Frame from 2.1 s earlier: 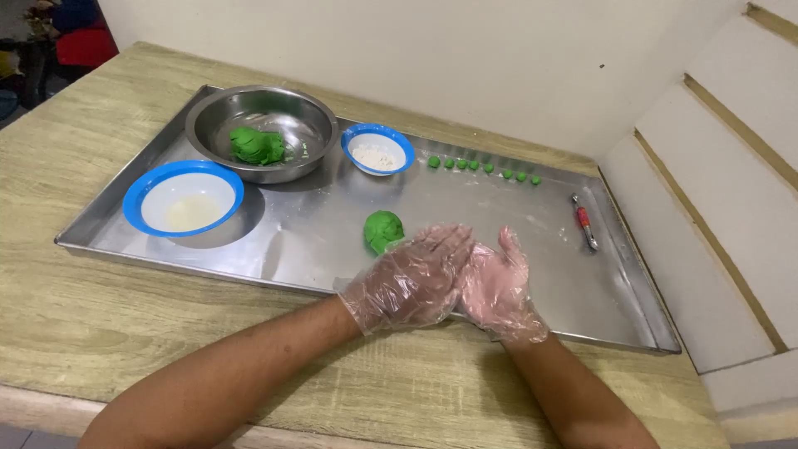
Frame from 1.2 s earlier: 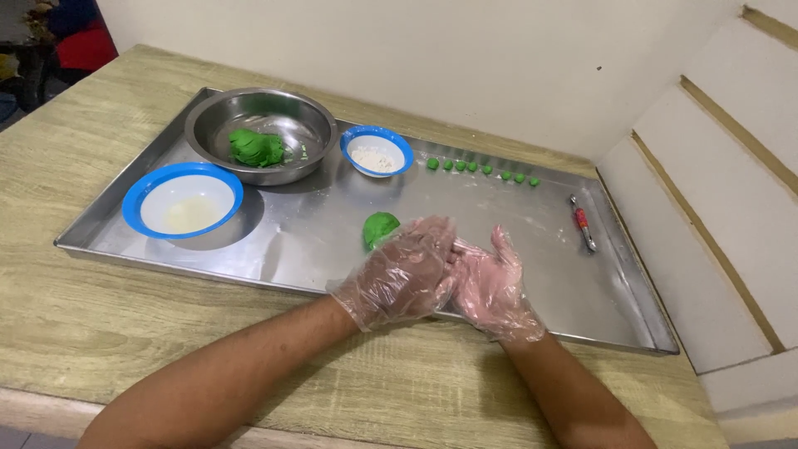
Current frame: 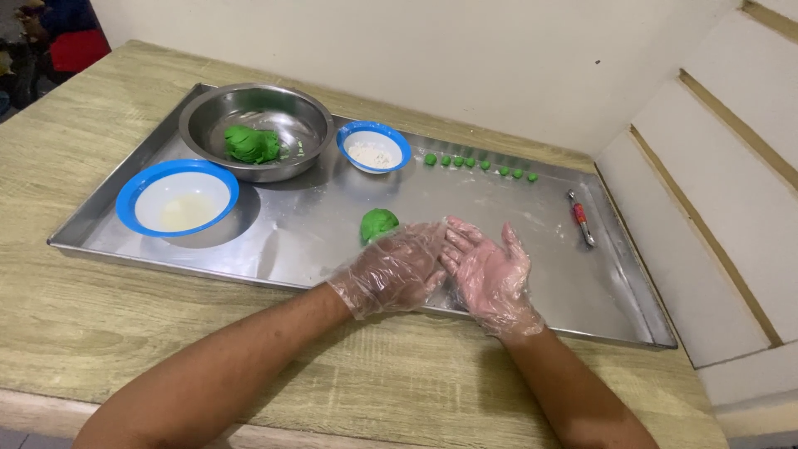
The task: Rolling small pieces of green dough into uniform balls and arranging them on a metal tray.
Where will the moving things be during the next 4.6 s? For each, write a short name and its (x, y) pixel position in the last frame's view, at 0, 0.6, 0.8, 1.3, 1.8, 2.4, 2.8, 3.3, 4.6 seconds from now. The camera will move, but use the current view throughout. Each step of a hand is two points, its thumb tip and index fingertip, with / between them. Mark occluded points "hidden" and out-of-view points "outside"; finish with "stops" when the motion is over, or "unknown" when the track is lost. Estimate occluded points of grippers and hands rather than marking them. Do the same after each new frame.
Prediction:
left hand: (453, 271)/(440, 254) (447, 269)/(441, 229) (455, 269)/(445, 237) (451, 264)/(449, 226) (456, 278)/(466, 241) (457, 271)/(443, 258) (448, 281)/(467, 236) (461, 270)/(447, 247) (452, 281)/(467, 241)
right hand: (510, 218)/(453, 217) (501, 216)/(438, 227) (510, 221)/(454, 218) (498, 216)/(434, 225) (499, 213)/(441, 218) (515, 221)/(463, 213) (499, 218)/(436, 219) (504, 220)/(447, 221) (490, 219)/(432, 222)

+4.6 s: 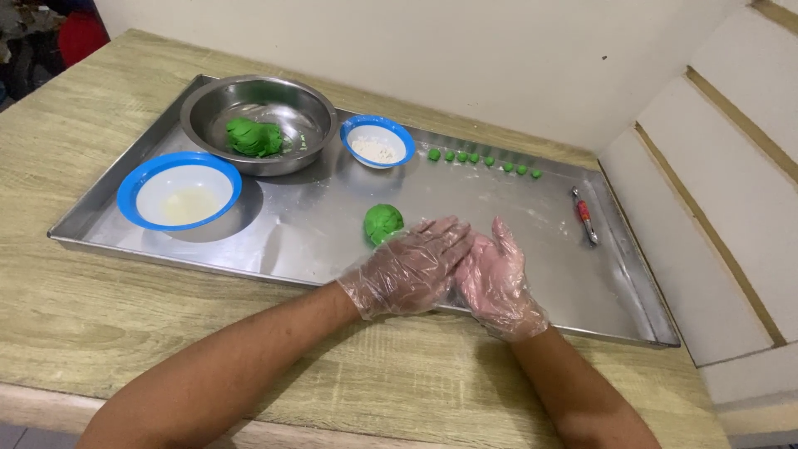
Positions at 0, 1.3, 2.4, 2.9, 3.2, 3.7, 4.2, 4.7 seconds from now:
left hand: (456, 278)/(471, 238) (444, 252)/(446, 232) (446, 249)/(450, 236) (443, 278)/(441, 228) (447, 276)/(441, 229) (456, 287)/(461, 234) (455, 272)/(464, 227) (450, 258)/(456, 221)
right hand: (495, 216)/(436, 218) (432, 248)/(423, 230) (442, 243)/(438, 217) (439, 236)/(438, 228) (441, 234)/(440, 228) (477, 221)/(448, 226) (494, 223)/(443, 224) (509, 220)/(454, 212)

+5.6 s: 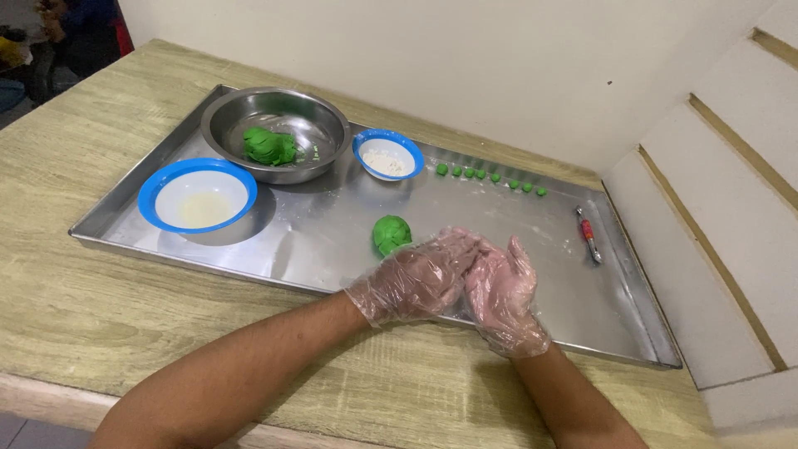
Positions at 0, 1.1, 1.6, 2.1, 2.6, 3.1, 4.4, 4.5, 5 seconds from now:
left hand: (472, 275)/(475, 242) (458, 282)/(467, 236) (463, 278)/(458, 252) (463, 286)/(477, 239) (458, 286)/(449, 261) (465, 288)/(473, 238) (460, 276)/(455, 246) (469, 281)/(463, 252) (472, 284)/(471, 244)
right hand: (513, 236)/(459, 228) (516, 238)/(460, 230) (536, 243)/(485, 220) (517, 244)/(465, 233) (532, 240)/(480, 223) (513, 239)/(461, 235) (512, 231)/(451, 233) (520, 234)/(459, 228) (511, 237)/(449, 231)

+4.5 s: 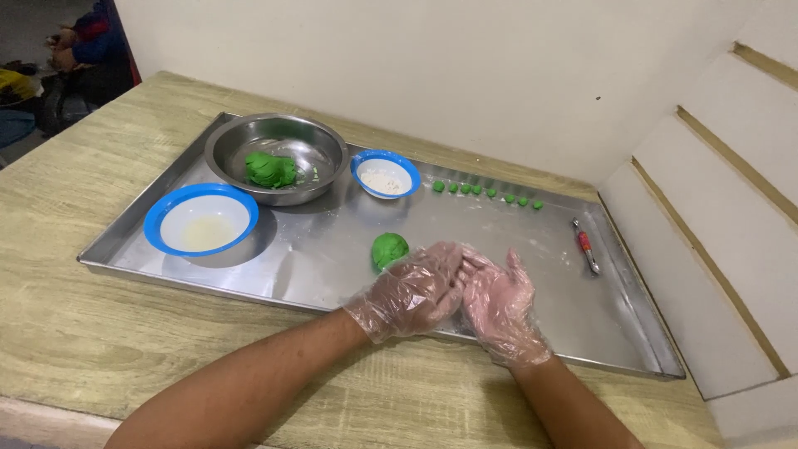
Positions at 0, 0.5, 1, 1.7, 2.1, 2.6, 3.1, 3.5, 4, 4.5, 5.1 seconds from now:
small green dough ball: hidden hidden hidden (455, 267) (450, 267) (443, 268) (450, 264) (439, 253) hidden hidden hidden
left hand: (465, 296)/(460, 267) (468, 299)/(467, 260) (469, 306)/(466, 274) (463, 297)/(463, 265) (467, 306)/(471, 265) (455, 277)/(450, 257) (455, 276)/(452, 251) (440, 257)/(443, 250) (460, 215)/(428, 233) (433, 203)/(427, 229) (458, 210)/(432, 220)
right hand: (515, 248)/(456, 244) (506, 252)/(446, 247) (515, 250)/(458, 243) (515, 249)/(457, 244) (502, 250)/(446, 243) (446, 261)/(442, 271) (456, 262)/(448, 259) (459, 257)/(446, 253) (408, 284)/(424, 284) (400, 301)/(418, 287) (392, 308)/(404, 310)

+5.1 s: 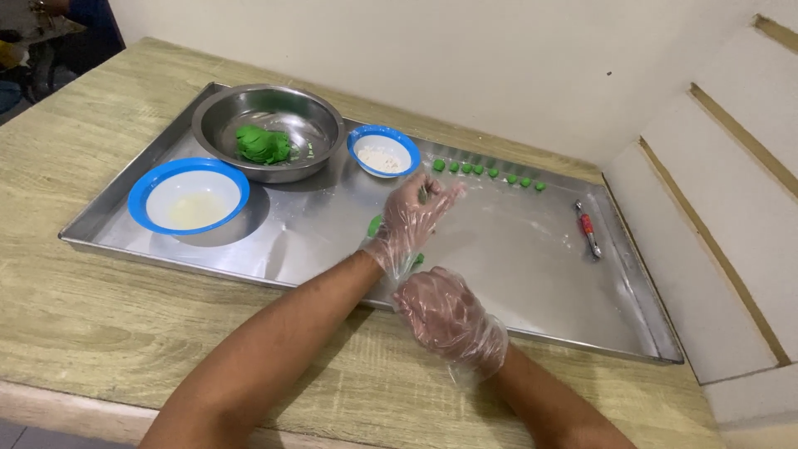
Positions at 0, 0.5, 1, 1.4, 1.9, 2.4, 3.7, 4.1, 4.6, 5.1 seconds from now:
small green dough ball: hidden hidden hidden hidden hidden (449, 244) (467, 233) (462, 234) hidden hidden
left hand: (461, 190)/(433, 201) (449, 191)/(455, 208) (491, 280)/(469, 248) (501, 311)/(471, 293) (494, 305)/(463, 299) (449, 210)/(467, 244) (482, 219)/(484, 237) (464, 224)/(470, 229) (438, 202)/(468, 221) (433, 195)/(467, 218)
right hand: (391, 291)/(404, 293) (387, 295)/(398, 310) (480, 210)/(540, 195) (488, 221)/(553, 209) (506, 216)/(499, 221) (487, 239)/(485, 220) (463, 241)/(465, 227) (458, 237)/(461, 229) (454, 247)/(461, 217) (454, 252)/(463, 217)

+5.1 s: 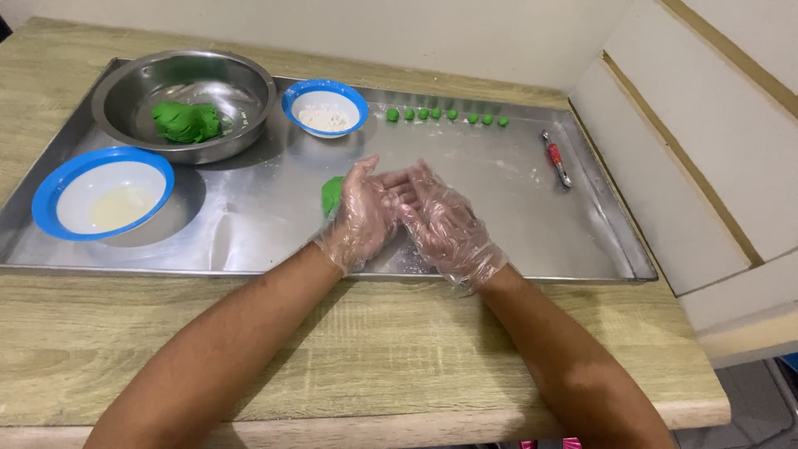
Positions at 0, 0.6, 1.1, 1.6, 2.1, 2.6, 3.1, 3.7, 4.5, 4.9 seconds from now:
left hand: (376, 152)/(420, 171) (383, 158)/(416, 180) (369, 158)/(412, 172) (379, 159)/(418, 174) (424, 180)/(431, 187) (427, 176)/(427, 192) (412, 181)/(418, 194) (432, 176)/(432, 188) (426, 174)/(430, 191) (417, 164)/(423, 190)
right hand: (407, 211)/(413, 172) (397, 210)/(398, 162) (376, 212)/(384, 175) (416, 194)/(412, 170) (412, 201)/(425, 163) (419, 200)/(420, 174) (415, 202)/(419, 175) (413, 203)/(417, 178) (415, 200)/(415, 183) (416, 194)/(419, 180)

